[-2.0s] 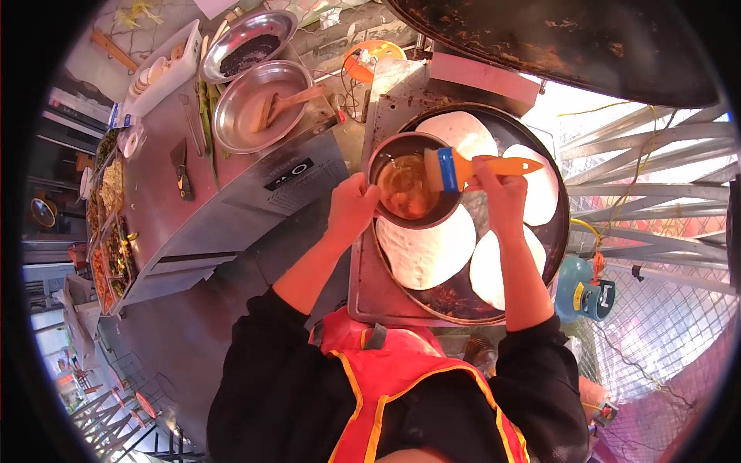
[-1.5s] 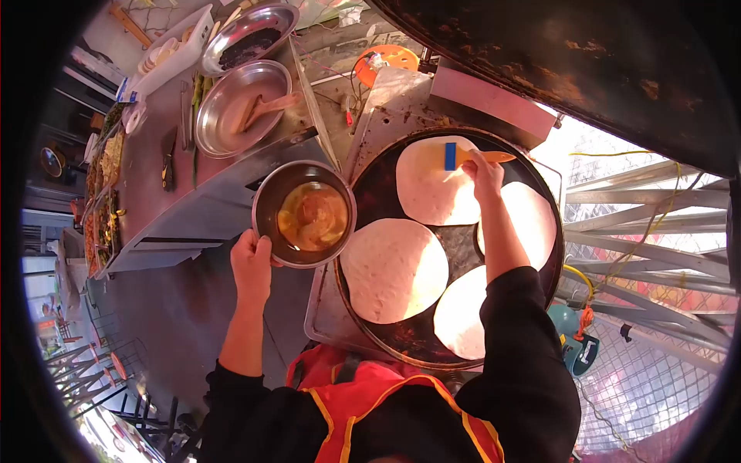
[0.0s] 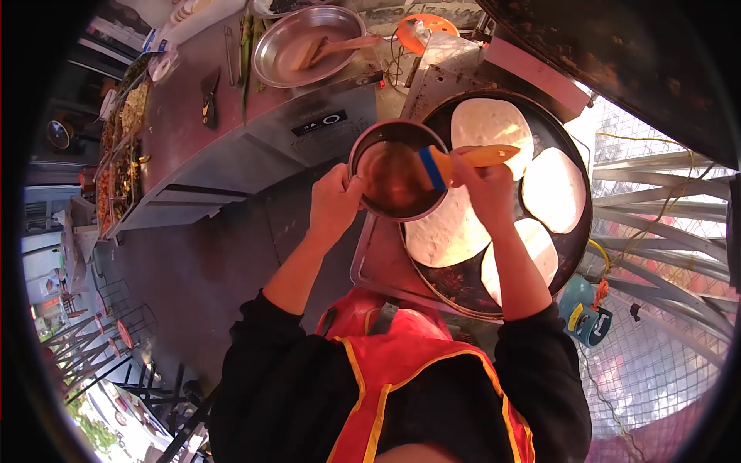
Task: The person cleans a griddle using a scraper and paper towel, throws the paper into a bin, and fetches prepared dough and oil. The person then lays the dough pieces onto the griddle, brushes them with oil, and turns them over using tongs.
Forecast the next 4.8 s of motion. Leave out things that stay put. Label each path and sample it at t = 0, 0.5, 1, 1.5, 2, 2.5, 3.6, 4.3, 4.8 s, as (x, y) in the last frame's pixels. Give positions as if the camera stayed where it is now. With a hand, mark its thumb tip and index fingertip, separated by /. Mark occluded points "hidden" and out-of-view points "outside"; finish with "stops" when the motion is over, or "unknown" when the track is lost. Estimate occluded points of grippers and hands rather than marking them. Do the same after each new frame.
small metal oil bowl: (399, 170) (331, 184) (338, 191) (349, 193) (358, 194) (418, 205) (435, 205) (483, 218) (492, 188)
orange and blue basting brush: (457, 163) (494, 177) (466, 249) (429, 231) (460, 187) (442, 206) (562, 304) (511, 223) (577, 223)
left hand: (357, 176)/(348, 191) (291, 198)/(288, 213) (296, 203)/(293, 217) (308, 206)/(302, 221) (317, 205)/(311, 220) (375, 203)/(363, 215) (391, 202)/(381, 211) (452, 211)/(438, 216) (457, 182)/(444, 190)
right hand: (456, 159)/(455, 156) (501, 169)/(496, 171) (471, 241)/(467, 241) (427, 227)/(425, 220) (466, 181)/(464, 181) (443, 202)/(447, 196) (568, 300)/(564, 299) (511, 221)/(511, 219) (584, 220)/(582, 220)

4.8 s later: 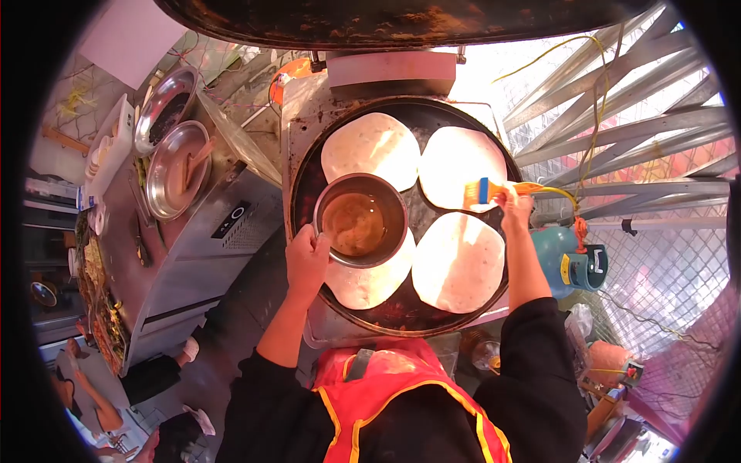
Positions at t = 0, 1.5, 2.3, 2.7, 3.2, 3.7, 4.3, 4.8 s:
small metal oil bowl: (361, 220) (327, 229) (179, 331) (166, 359) (167, 364) (167, 358) (213, 349) (236, 352)
orange and blue basting brush: (500, 190) (515, 161) (178, 323) (162, 352) (163, 356) (165, 351) (220, 331) (246, 330)
metal tongs: (141, 206) (141, 206) (141, 206) (141, 206) (138, 204) (172, 303) (373, 314) (417, 336)
left hand: (323, 234)/(315, 248) (294, 250)/(292, 260) (177, 343)/(181, 344) (169, 373)/(172, 374) (169, 377)/(172, 377) (167, 368)/(172, 368) (205, 372)/(209, 379) (226, 377)/(229, 386)
right hand: (505, 182)/(504, 183) (520, 154)/(520, 155) (137, 249)/(144, 240) (147, 205)/(144, 194) (149, 207)/(150, 201) (207, 349)/(212, 320) (381, 346)/(382, 326) (431, 353)/(429, 358)

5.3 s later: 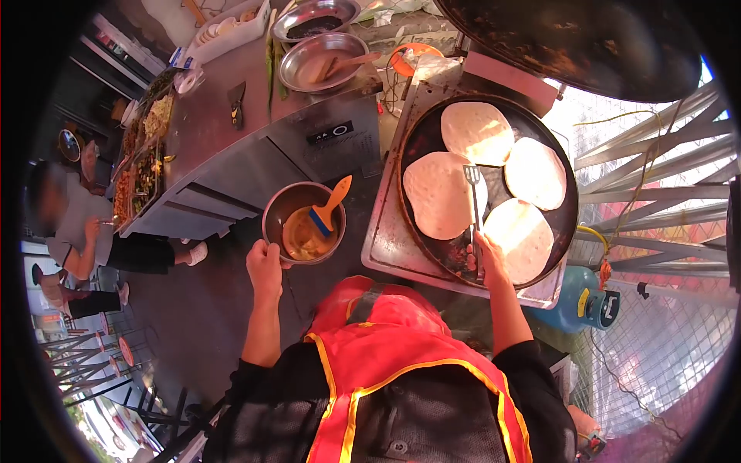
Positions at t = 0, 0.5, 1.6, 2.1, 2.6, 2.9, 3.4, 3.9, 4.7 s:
small metal oil bowl: (304, 223) (295, 217) (295, 232) (301, 230) (314, 219) (323, 213) (329, 219) (337, 213) (344, 217)
orange and blue basting brush: (328, 210) (319, 206) (317, 217) (323, 214) (337, 206) (348, 202) (353, 208) (362, 201) (368, 207)
metal tongs: (476, 218) (449, 219) (498, 164) (483, 134) (524, 231) (492, 220) (546, 206) (564, 188) (561, 239)
round flatbread dough: (535, 174) (535, 174) (535, 174) (535, 174) (535, 174) (535, 174) (537, 172) (562, 163) (541, 176)
left hand: (275, 243)/(273, 253) (266, 233)/(263, 243) (268, 254)/(266, 264) (275, 250)/(274, 261) (285, 236)/(283, 246) (292, 230)/(290, 240) (297, 234)/(296, 243) (305, 228)/(304, 238) (310, 230)/(308, 239)
right hand: (478, 235)/(474, 239) (457, 264)/(468, 239) (500, 170)/(495, 176) (493, 169)/(500, 149) (526, 236)/(518, 247) (492, 233)/(482, 242) (540, 210)/(531, 216) (559, 220)/(572, 202) (565, 246)/(559, 250)

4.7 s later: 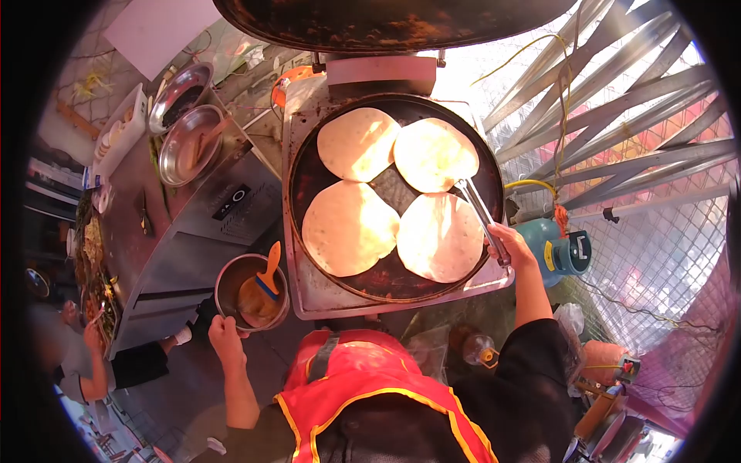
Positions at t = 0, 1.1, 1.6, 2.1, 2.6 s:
small metal oil bowl: (252, 293) (251, 283) (235, 289) (237, 291) (242, 292)
orange and blue basting brush: (270, 274) (272, 267) (255, 277) (257, 278) (261, 279)
metal tongs: (484, 220) (466, 306) (437, 303) (466, 250) (424, 341)
round flatbread dough: (440, 236) (440, 236) (436, 240) (469, 226) (422, 264)
left hand: (229, 316)/(231, 325) (227, 304)/(228, 313) (211, 305)/(209, 315) (213, 309)/(213, 319) (218, 309)/(218, 318)
right hand: (491, 225)/(487, 231) (479, 325)/(471, 332) (433, 309)/(429, 312) (467, 296)/(481, 275) (430, 368)/(428, 358)

